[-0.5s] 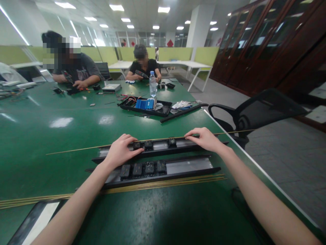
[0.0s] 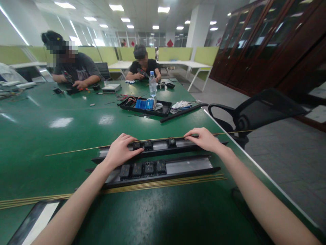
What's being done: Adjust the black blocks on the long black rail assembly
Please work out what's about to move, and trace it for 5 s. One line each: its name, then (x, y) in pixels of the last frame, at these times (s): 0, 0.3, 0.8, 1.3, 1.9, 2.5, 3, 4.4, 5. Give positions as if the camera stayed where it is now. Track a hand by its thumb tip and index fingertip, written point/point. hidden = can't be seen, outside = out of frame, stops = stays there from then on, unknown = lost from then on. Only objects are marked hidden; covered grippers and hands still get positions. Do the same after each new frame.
right hand: (187, 137)/(184, 138) (187, 137)/(184, 138) (188, 137)/(185, 138) (189, 137)/(187, 138) (180, 137)/(177, 137) (178, 138)/(173, 139) (180, 137)/(175, 138) (188, 137)/(183, 138) (190, 137)/(186, 138)

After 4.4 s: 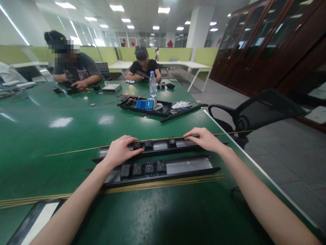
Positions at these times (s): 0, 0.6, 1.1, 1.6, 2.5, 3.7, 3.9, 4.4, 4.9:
right hand: (188, 137)/(183, 138) (190, 137)/(186, 138) (192, 136)/(188, 138) (194, 137)/(191, 138) (198, 136)/(195, 138) (187, 137)/(183, 136) (184, 138)/(179, 137) (182, 138)/(175, 139) (181, 138)/(175, 139)

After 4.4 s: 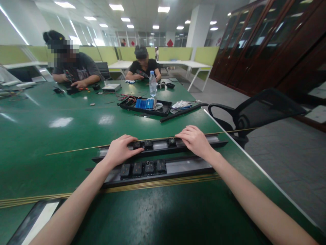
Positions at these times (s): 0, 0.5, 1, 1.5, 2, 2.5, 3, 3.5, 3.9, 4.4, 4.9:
right hand: (182, 137)/(175, 138) (181, 138)/(175, 138) (182, 137)/(177, 138) (184, 137)/(180, 137) (186, 136)/(182, 137) (188, 136)/(184, 137) (190, 136)/(188, 137) (194, 135)/(192, 137) (196, 135)/(194, 137) (197, 135)/(195, 137) (199, 135)/(197, 137)

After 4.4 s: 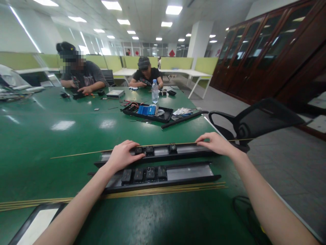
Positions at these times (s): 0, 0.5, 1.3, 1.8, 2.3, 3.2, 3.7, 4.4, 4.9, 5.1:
right hand: (198, 143)/(196, 144) (199, 143)/(197, 144) (202, 143)/(201, 144) (204, 143)/(203, 144) (206, 143)/(204, 144) (207, 138)/(206, 139) (200, 138)/(197, 138) (187, 141)/(183, 139) (180, 144)/(177, 145) (180, 144)/(177, 145)

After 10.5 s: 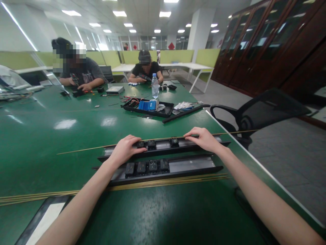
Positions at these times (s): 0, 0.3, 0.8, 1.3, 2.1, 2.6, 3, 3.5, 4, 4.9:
right hand: (187, 137)/(184, 137) (189, 137)/(186, 138) (192, 137)/(190, 137) (196, 137)/(194, 137) (200, 136)/(198, 137) (201, 136)/(200, 137) (203, 136)/(202, 137) (205, 135)/(204, 137) (207, 135)/(207, 137) (206, 132)/(203, 132)

